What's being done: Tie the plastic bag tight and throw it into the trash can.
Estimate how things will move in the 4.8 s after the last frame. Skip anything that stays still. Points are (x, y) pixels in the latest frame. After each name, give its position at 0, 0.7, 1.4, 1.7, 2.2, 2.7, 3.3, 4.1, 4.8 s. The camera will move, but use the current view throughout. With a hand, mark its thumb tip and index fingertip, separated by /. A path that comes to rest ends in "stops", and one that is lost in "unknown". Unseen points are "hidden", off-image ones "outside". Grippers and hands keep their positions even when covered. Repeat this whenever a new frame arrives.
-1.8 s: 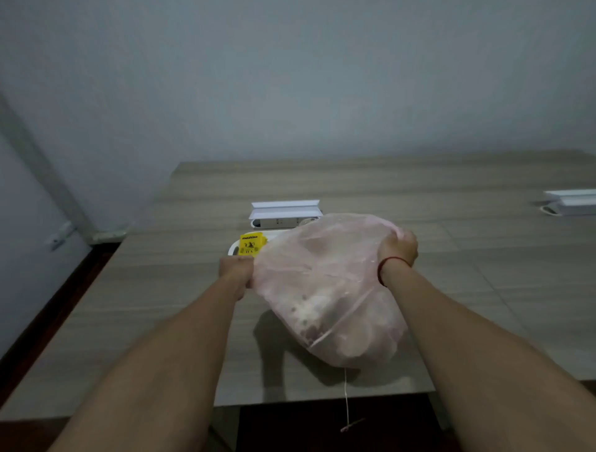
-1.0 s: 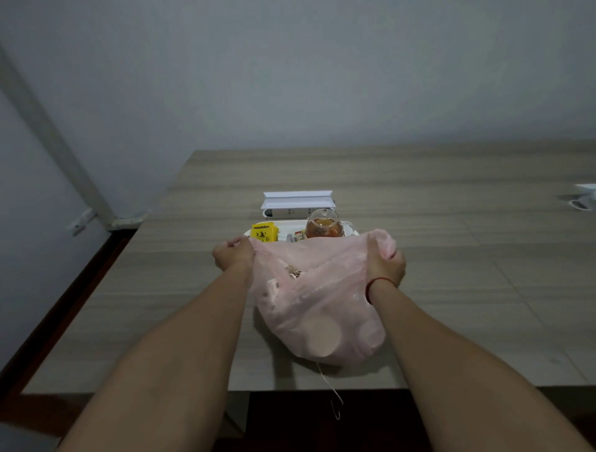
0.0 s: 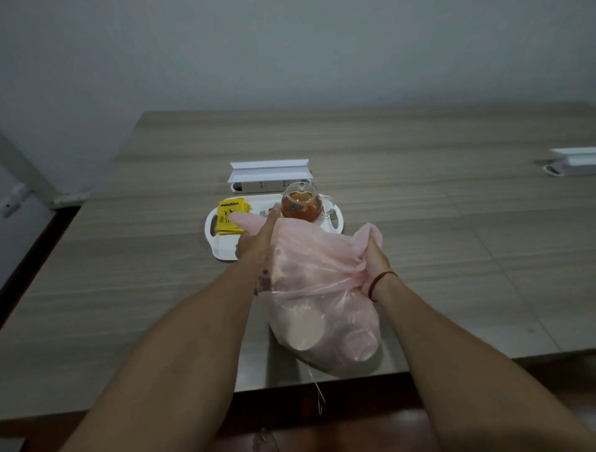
pink plastic trash bag: (321, 291) (318, 287) (272, 294) (270, 299) (268, 283) (278, 278) (279, 277) (284, 300) (289, 303)
left hand: (278, 201)/(259, 231) (231, 239)/(224, 245) (179, 240)/(170, 235) (172, 255)/(167, 255) (191, 234)/(179, 241) (195, 246)/(200, 249) (217, 221)/(204, 202) (246, 229)/(269, 233) (288, 245)/(289, 235)
right hand: (359, 226)/(346, 236) (395, 218)/(373, 237) (327, 203)/(343, 225) (304, 223)/(324, 261) (345, 227)/(344, 243) (335, 232)/(329, 237) (301, 209)/(310, 218) (275, 231)/(273, 244) (287, 236)/(284, 242)

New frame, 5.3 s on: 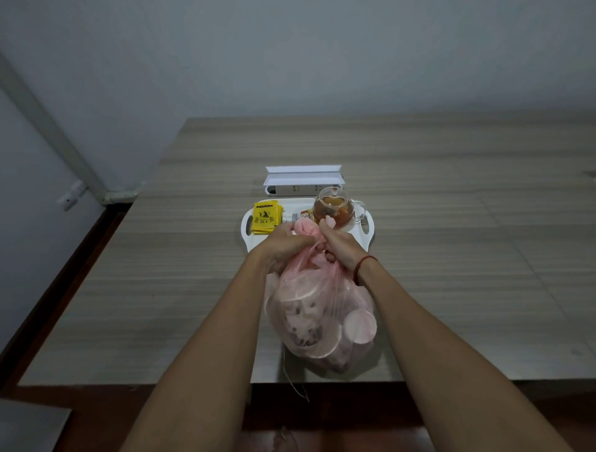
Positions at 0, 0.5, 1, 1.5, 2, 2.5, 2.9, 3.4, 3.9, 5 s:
pink plastic trash bag: (319, 308) (323, 305) (329, 304) (326, 305) (327, 293) (329, 291) (328, 290) (328, 293) (329, 291) (338, 290)
left hand: (316, 242)/(316, 237) (310, 232)/(320, 237) (326, 242)/(327, 245) (329, 232)/(331, 233) (276, 248)/(277, 244) (301, 249)/(302, 251) (297, 231)/(302, 239) (302, 243)/(318, 251) (320, 240)/(317, 234) (319, 227)/(327, 238)
right hand: (318, 221)/(316, 242) (329, 221)/(322, 237) (323, 215)/(315, 237) (333, 216)/(321, 226) (348, 236)/(338, 247) (333, 238)/(331, 245) (334, 234)/(331, 243) (322, 236)/(314, 242) (321, 241)/(316, 240) (335, 230)/(327, 238)

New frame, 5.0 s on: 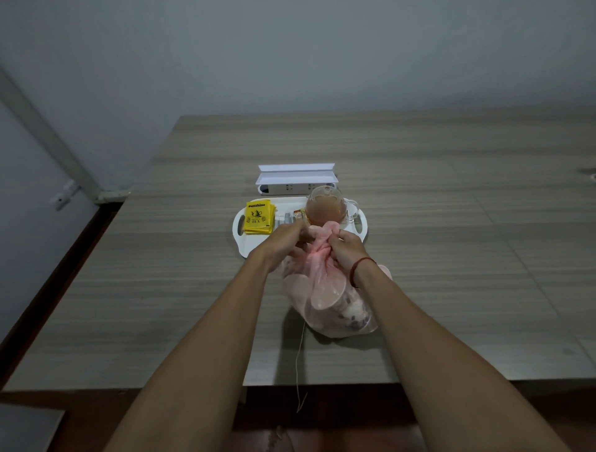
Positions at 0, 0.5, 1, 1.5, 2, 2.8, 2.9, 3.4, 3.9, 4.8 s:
pink plastic trash bag: (328, 292) (331, 292) (328, 291) (329, 292) (328, 293) (323, 288) (321, 288) (319, 289) (323, 294) (321, 281)
left hand: (308, 228)/(317, 239) (332, 253)/(322, 239) (307, 224)/(330, 237) (312, 227)/(318, 231) (316, 225)/(320, 226) (315, 245)/(305, 239) (312, 239)/(302, 236) (313, 248)/(311, 243) (310, 236)/(308, 238) (292, 246)/(289, 248)
right hand: (325, 230)/(317, 238) (330, 223)/(319, 237) (329, 221)/(314, 230) (324, 233)/(320, 238) (321, 220)/(320, 238) (316, 226)/(308, 232) (313, 225)/(307, 232) (319, 231)/(314, 240) (313, 233)/(310, 232) (333, 235)/(330, 248)

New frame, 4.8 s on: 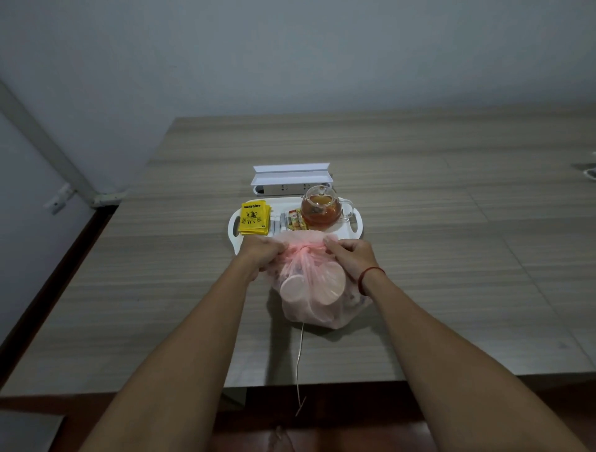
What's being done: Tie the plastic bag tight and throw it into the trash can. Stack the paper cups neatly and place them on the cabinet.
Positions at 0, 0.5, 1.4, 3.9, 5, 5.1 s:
pink plastic trash bag: (316, 281) (315, 289) outside outside stops
left hand: (287, 246)/(284, 248) (293, 255)/(289, 261) outside unknown
right hand: (327, 234)/(325, 248) (333, 256)/(352, 264) outside unknown

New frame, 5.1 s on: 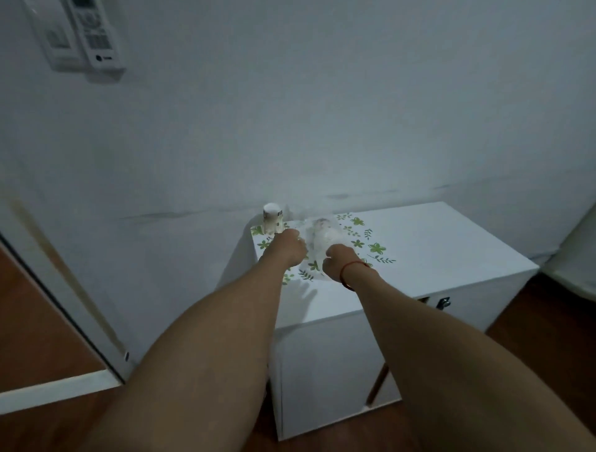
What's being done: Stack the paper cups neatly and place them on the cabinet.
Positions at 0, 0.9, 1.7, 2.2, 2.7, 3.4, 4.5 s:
clear plastic cup sleeve: (323, 236) (335, 223) (339, 227) (342, 228) (336, 230) (338, 224) (327, 219)
stack of patterned paper cups: (325, 241) (338, 229) (344, 229) (347, 229) (348, 241) (363, 250) (289, 219)
left hand: (301, 241)/(296, 238) (325, 222)/(329, 218) (335, 224)/(335, 226) (329, 227)/(332, 224) (341, 242)/(334, 251) (351, 227)/(346, 249) (277, 216)/(286, 220)
right hand: (331, 263)/(329, 265) (349, 240)/(346, 225) (361, 232)/(355, 230) (365, 232)/(356, 228) (369, 237)/(362, 239) (367, 235)/(363, 236) (292, 233)/(294, 216)

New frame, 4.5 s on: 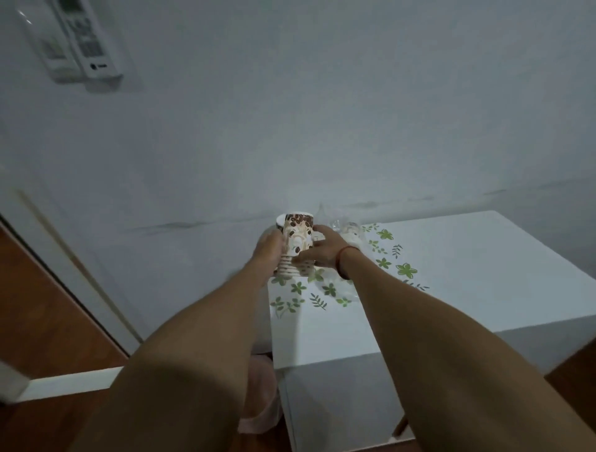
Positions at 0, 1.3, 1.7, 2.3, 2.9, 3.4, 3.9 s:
clear plastic cup sleeve: (348, 238) (348, 238) (348, 238) (368, 261) (362, 243) (364, 246) (355, 247)
stack of patterned paper cups: (297, 242) (285, 224) stops
stack of patterned paper cups: (352, 235) (352, 235) (352, 235) (352, 235) (352, 235) (364, 245) (377, 257)
left hand: (281, 239)/(292, 243) (274, 210)/(275, 219) (294, 234)/(293, 252) (367, 262)/(355, 258) (353, 244)/(350, 244) (361, 243)/(359, 248) (345, 251)/(341, 251)
right hand: (297, 262)/(303, 238) (279, 240)/(289, 220) (324, 244)/(329, 234) (392, 290)/(396, 303) (383, 256)/(376, 232) unknown

